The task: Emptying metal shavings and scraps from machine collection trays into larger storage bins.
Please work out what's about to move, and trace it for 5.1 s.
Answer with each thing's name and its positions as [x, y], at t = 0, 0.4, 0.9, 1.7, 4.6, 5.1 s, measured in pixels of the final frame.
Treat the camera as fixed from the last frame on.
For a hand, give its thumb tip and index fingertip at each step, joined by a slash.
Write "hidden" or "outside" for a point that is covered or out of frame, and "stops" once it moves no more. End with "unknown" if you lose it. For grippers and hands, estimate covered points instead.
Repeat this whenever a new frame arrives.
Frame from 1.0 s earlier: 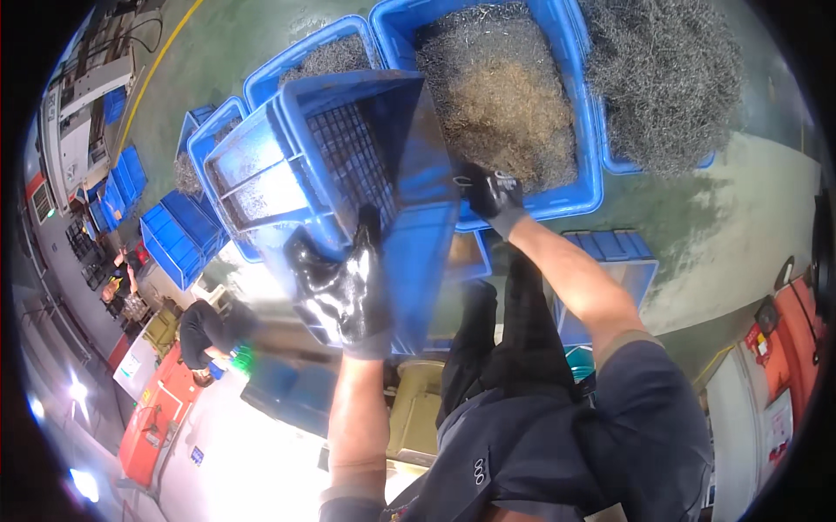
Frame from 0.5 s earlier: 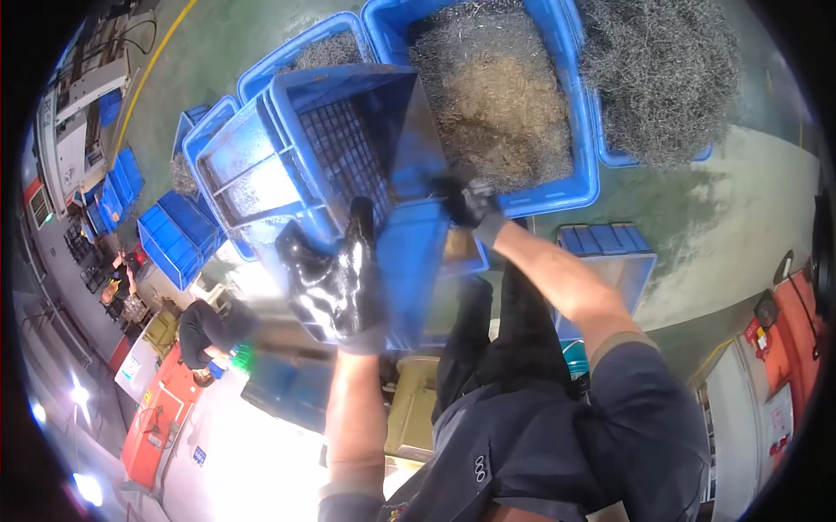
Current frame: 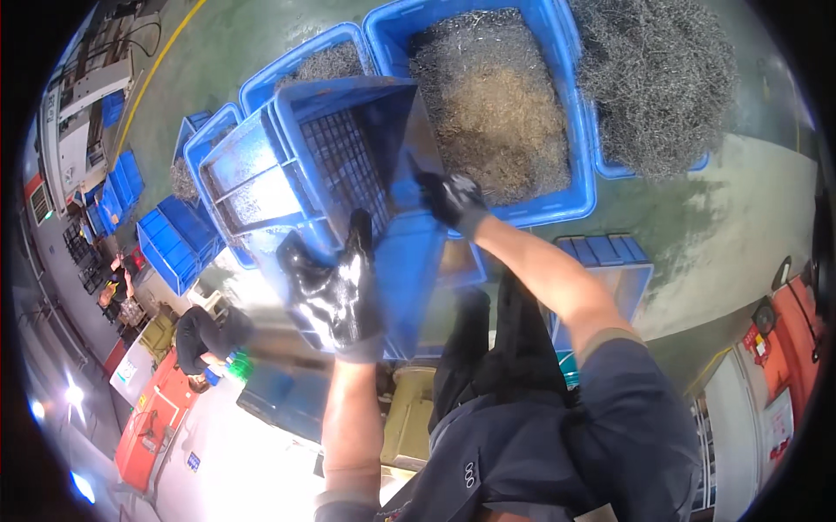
blue plastic crate: [332, 202] [328, 205] [334, 201] [325, 203] [319, 214] [305, 232]
small hand scraper: [415, 168] [406, 164] [395, 120] [374, 148] [380, 207] [439, 198]
left hand: [364, 229]/[322, 227] [356, 231]/[314, 231] [361, 223]/[318, 228] [371, 243]/[334, 235] [321, 245]/[291, 241] [314, 231]/[261, 236]
right hand: [432, 186]/[430, 178] [421, 171]/[415, 158] [418, 122]/[419, 116] [388, 152]/[381, 152] [382, 227]/[383, 218] [477, 214]/[462, 206]

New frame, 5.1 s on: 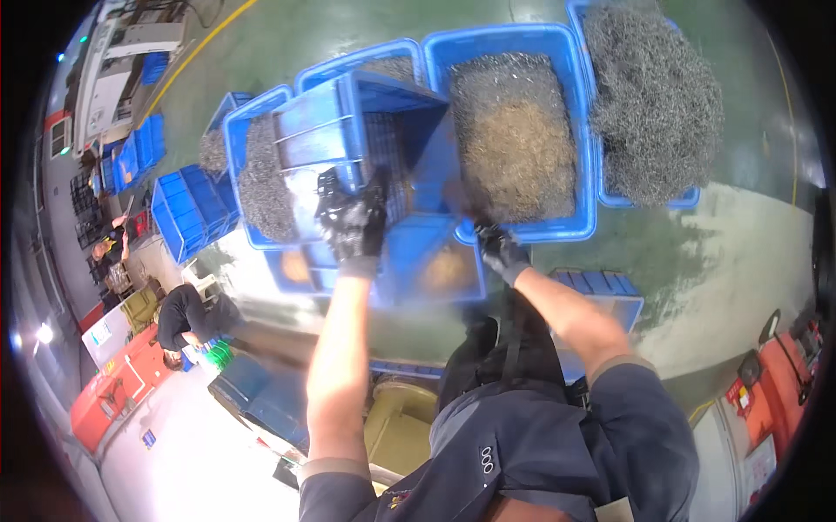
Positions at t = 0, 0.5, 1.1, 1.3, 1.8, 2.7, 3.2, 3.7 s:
blue plastic crate: [372, 176] [340, 330] [332, 443] [355, 454] [444, 464] [475, 450] [461, 448] [461, 448]
small hand scraper: [465, 204] [616, 238] [609, 231] [558, 173] [508, 194] [398, 244] [401, 283] [355, 372]
left hand: [388, 171]/[331, 172] [324, 311]/[302, 307] [348, 410]/[348, 407] [376, 419]/[380, 417] [494, 402]/[501, 396] [508, 396]/[508, 390] [512, 383]/[510, 377] [500, 405]/[498, 398]
right hand: [495, 222]/[482, 215] [616, 262]/[615, 245] [616, 235]/[609, 222] [560, 176]/[559, 169] [406, 179]/[408, 174] [401, 250]/[397, 238] [413, 284]/[408, 274] [349, 377]/[351, 367]

